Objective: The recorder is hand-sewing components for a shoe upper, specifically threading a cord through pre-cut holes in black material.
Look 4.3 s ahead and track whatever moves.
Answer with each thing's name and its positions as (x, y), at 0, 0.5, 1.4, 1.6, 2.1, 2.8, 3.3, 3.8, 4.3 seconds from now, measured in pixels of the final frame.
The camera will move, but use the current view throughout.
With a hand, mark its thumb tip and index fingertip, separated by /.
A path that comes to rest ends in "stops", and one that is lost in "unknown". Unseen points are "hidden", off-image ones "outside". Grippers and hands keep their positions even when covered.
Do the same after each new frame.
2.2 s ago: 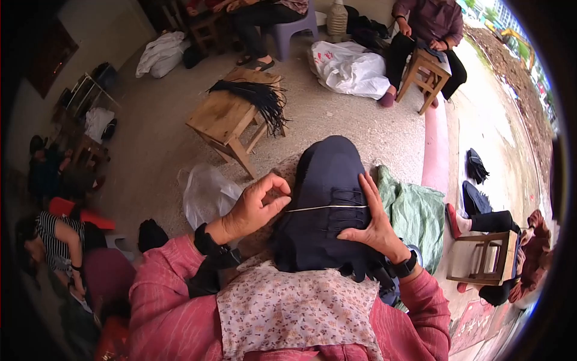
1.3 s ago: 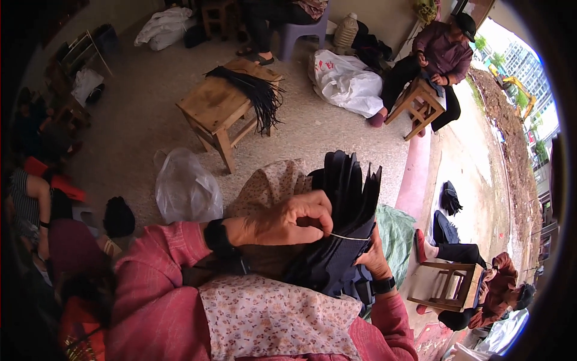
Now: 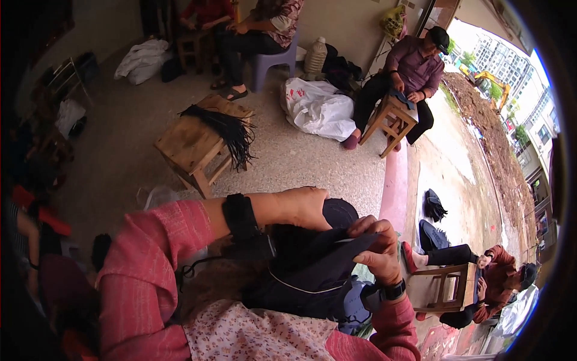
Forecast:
tied bundle of black shoe uppers: (308, 266) (309, 256) (304, 251) (304, 255) (305, 259) (303, 258) (304, 252) (305, 256) (316, 258)
left hand: (329, 230)/(319, 204) (303, 210)/(312, 193) (305, 212)/(311, 212) (314, 211)/(320, 208) (322, 209)/(320, 205) (305, 210)/(313, 200) (306, 208)/(315, 201) (315, 203)/(312, 203) (326, 206)/(331, 200)
right hand: (354, 262)/(370, 236) (346, 191)/(330, 187) (343, 203)/(338, 170) (331, 222)/(329, 195) (343, 217)/(330, 212) (332, 216)/(346, 212) (369, 201)/(346, 175) (332, 217)/(334, 172) (360, 247)/(345, 230)

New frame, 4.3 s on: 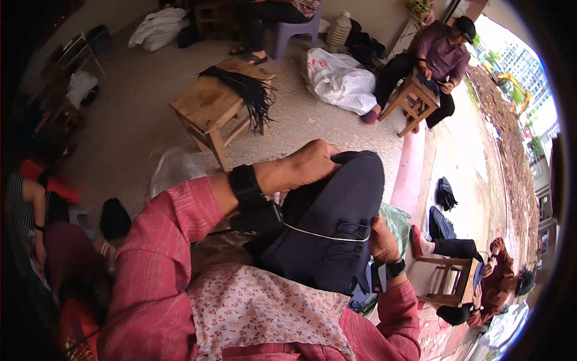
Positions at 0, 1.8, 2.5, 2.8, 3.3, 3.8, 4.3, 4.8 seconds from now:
tied bundle of black shoe uppers: (329, 226) (331, 231) (336, 231) (334, 230) (326, 231) (323, 232) (259, 180) (233, 171)
left hand: (346, 171)/(351, 166) (298, 226)/(307, 215) (306, 236)/(308, 222) (303, 240)/(290, 229) (294, 237)/(281, 230) (286, 217)/(289, 198) (266, 181)/(277, 183) (267, 159)/(278, 163)
right hand: (375, 219)/(360, 201) (359, 251)/(345, 245) (362, 251)/(343, 244) (360, 251)/(340, 244) (355, 246)/(343, 238) (352, 259)/(338, 238) (381, 195)/(341, 171) (317, 246)/(309, 169)

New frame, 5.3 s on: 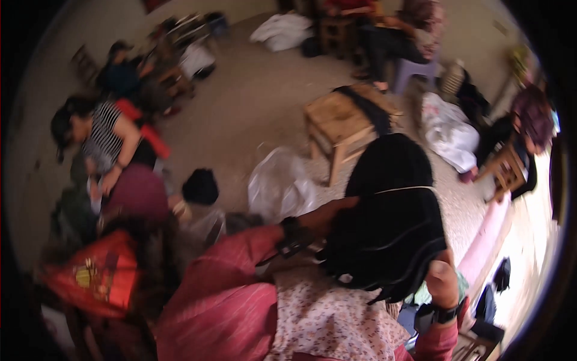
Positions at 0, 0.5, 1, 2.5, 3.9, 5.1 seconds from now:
tied bundle of black shoe uppers: (389, 217) (248, 164) (230, 175) (236, 185) (218, 245) (220, 252)
translucent plastic bag: (216, 230) (216, 230) (216, 230) (188, 228) (181, 224) (195, 224)
left hand: (357, 198)/(366, 211) (205, 163)/(220, 160) (193, 175)/(211, 174) (163, 232)/(171, 226) (163, 240)/(164, 233) (159, 237)/(176, 231)
right hand: (432, 266)/(429, 218) (437, 219)/(424, 211) (367, 144)/(338, 154) (256, 158)/(253, 170) (222, 227)/(226, 231) (253, 245)/(249, 239)

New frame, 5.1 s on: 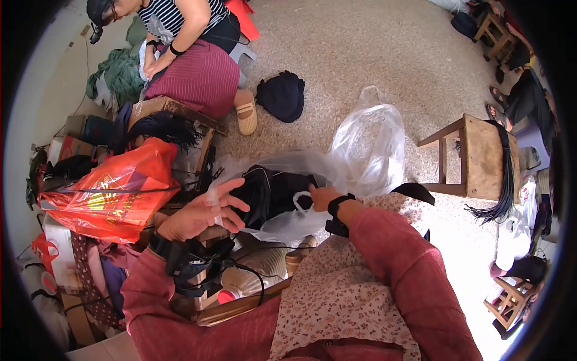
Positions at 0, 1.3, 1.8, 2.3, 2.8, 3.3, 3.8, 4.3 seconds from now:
tied bundle of black shoe uppers: (275, 191) (287, 207) (278, 200) (286, 206) (287, 205) (288, 206) (288, 199) (279, 185)
translucent plastic bag: (275, 197) (291, 196) (291, 193) (292, 198) (290, 197) (296, 197) (292, 195) (292, 190)
left hand: (218, 208)/(241, 185) (283, 186)/(275, 181) (255, 184)/(247, 162) (286, 191)/(273, 192) (274, 208)/(289, 193) (290, 218)/(283, 205) (301, 194)/(295, 183) (304, 201)/(311, 191)
right hand: (315, 204)/(313, 193) (371, 257)/(382, 246) (377, 253)/(385, 246) (375, 248)/(384, 241) (371, 240)/(380, 234) (377, 228)/(383, 226) (379, 223)/(385, 223) (383, 218)/(387, 217)

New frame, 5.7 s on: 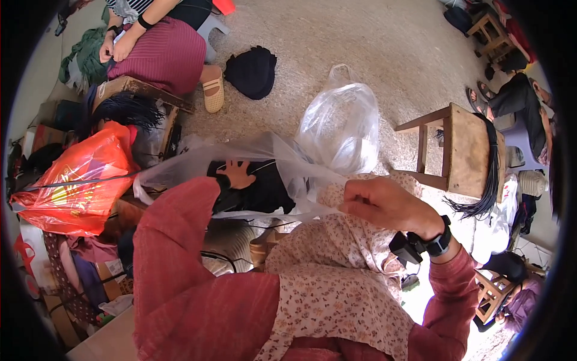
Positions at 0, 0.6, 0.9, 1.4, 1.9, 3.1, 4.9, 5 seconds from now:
tied bundle of black shoe uppers: (255, 187) (259, 192) (268, 239) hidden hidden hidden hidden hidden
translucent plastic bag: (252, 176) (253, 181) (306, 182) stops
single dark shoe upper: hidden hidden hidden hidden (355, 338) (327, 310) stops
low wooden stool: (464, 153) (464, 153) (464, 153) (464, 153) (464, 153) (464, 153) (412, 78) (415, 79)
left hand: (256, 180)/(247, 163) (255, 188)/(248, 164) (278, 167)/(283, 163) (221, 208)/(233, 186) (267, 161)/(265, 153) (433, 189)/(437, 177) (386, 57)/(382, 66) (387, 54)/(382, 62)
right hand: (345, 210)/(354, 209) (319, 233)/(324, 222) (341, 243)/(328, 221) (454, 316)/(449, 306) (364, 348)/(361, 341) (315, 305)/(312, 319) (317, 312)/(310, 313) (317, 311)/(310, 313)

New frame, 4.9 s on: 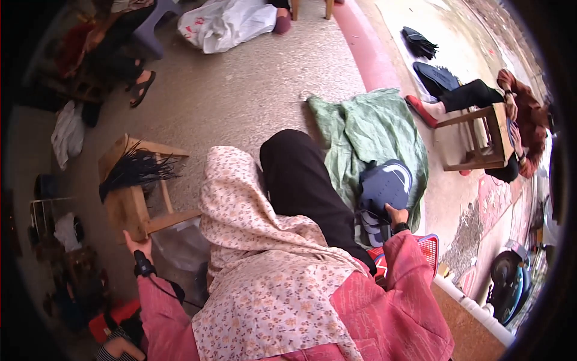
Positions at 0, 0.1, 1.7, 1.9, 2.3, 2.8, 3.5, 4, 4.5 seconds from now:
single dark shoe upper: (383, 190) (385, 190) (419, 160) (453, 163) (297, 186) (288, 187) hidden hidden hidden
left hand: (124, 226)/(133, 219) (122, 225)/(131, 219) (246, 170)/(245, 162) (307, 121)/(301, 105) (260, 141)/(264, 134) (266, 153)/(261, 130) (123, 180)/(122, 178) (126, 180)/(123, 178) (127, 179)/(125, 173)
right hand: (390, 206)/(395, 210) (388, 207)/(394, 211) (446, 185)/(454, 158) (478, 187)/(483, 164) (310, 258)/(319, 231) (279, 202)/(270, 159) unknown

